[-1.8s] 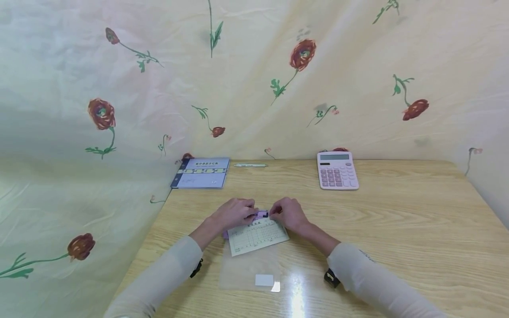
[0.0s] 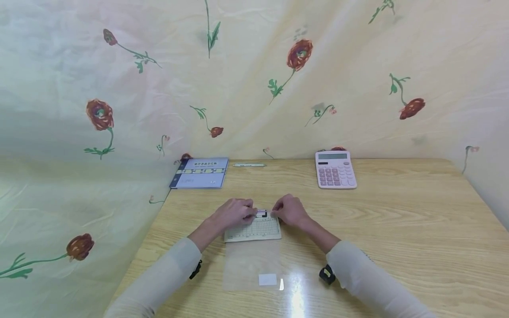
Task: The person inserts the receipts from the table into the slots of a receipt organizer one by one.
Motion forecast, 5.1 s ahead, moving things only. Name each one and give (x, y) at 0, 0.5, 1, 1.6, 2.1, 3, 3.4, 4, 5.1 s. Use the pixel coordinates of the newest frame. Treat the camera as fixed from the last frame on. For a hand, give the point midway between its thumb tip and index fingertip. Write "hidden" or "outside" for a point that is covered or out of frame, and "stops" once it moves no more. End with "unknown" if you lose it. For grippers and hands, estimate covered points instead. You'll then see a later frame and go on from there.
left hand: (264, 214) (263, 215) (263, 215) (264, 216) (263, 215) (262, 213) (246, 209) (242, 234) (243, 236)
right hand: (280, 213) (280, 213) (280, 213) (280, 213) (281, 213) (285, 212) (285, 210) (280, 226) (281, 233)

